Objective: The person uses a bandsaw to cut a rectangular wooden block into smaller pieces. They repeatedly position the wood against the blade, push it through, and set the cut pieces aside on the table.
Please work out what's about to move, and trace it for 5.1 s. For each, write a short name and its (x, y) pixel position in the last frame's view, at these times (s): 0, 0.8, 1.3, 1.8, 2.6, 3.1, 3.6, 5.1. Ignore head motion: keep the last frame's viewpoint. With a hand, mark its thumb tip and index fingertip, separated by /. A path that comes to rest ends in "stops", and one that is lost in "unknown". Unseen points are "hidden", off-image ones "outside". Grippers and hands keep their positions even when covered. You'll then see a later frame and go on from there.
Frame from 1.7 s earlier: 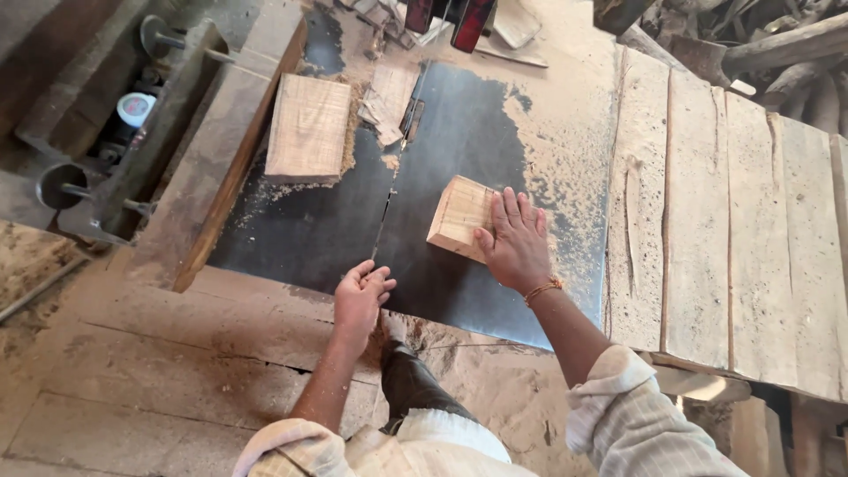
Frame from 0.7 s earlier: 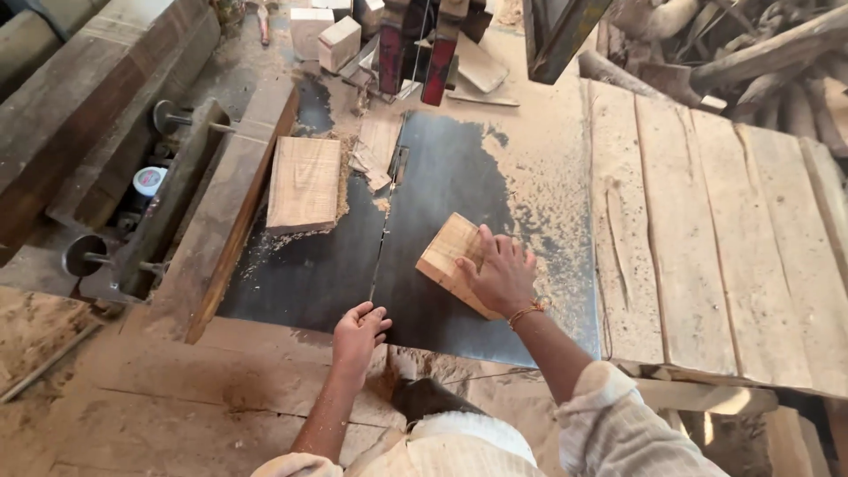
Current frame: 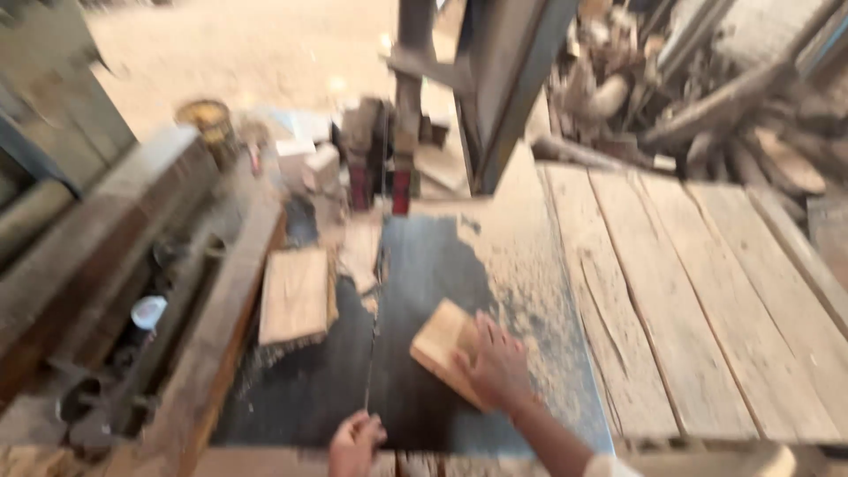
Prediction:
thick wooden block with dark-streaked edge: (453, 348) (425, 388) (408, 348) (397, 329) (385, 294) (385, 290) (389, 283) (393, 278)
left hand: (380, 404)/(372, 400) (425, 383)/(397, 368) (412, 341)/(387, 314) (388, 342)/(371, 332) (378, 325)/(363, 314) (378, 320)/(361, 310) (381, 310)/(368, 301) (401, 308)/(410, 323)
right hand: (453, 352)/(480, 308) (434, 396)/(441, 362) (411, 341)/(420, 315) (411, 340)/(415, 317) (400, 303)/(399, 284) (400, 298)/(398, 283) (402, 291)/(402, 272) (406, 288)/(406, 269)

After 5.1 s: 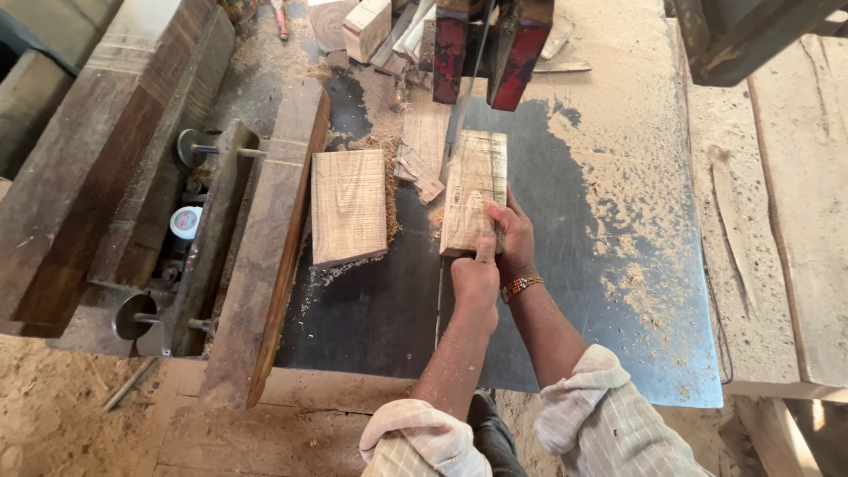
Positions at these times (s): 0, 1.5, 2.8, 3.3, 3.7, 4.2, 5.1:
thick wooden block with dark-streaked edge: (474, 192) (476, 175) (477, 162) (476, 154) (477, 151) (476, 149) (468, 154)
left hand: (486, 233)/(492, 249) (488, 213)/(497, 233) (381, 293)/(369, 288) (384, 304)/(352, 295) (383, 304)/(352, 295) (377, 305)/(352, 296) (367, 310)/(347, 301)
right hand: (494, 208)/(492, 180) (497, 187)/(489, 161) (495, 170)/(494, 148) (496, 166)/(497, 145) (496, 164)/(497, 143) (496, 162)/(519, 134) (465, 213)/(484, 152)

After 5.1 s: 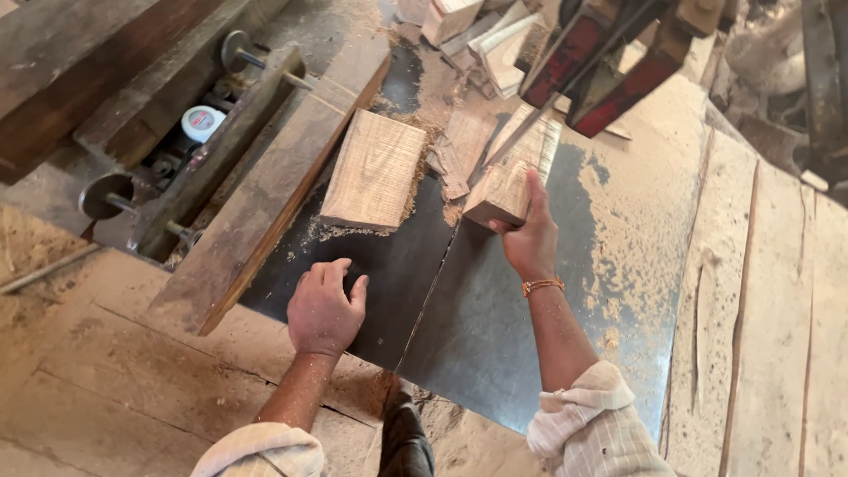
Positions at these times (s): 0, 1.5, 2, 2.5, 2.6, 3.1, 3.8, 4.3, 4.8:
right hand: (490, 221)/(533, 169) (493, 210)/(536, 156) (487, 221)/(529, 171) (492, 211)/(533, 160) (491, 210)/(533, 159) (492, 207)/(534, 154) (494, 204)/(536, 153) stops

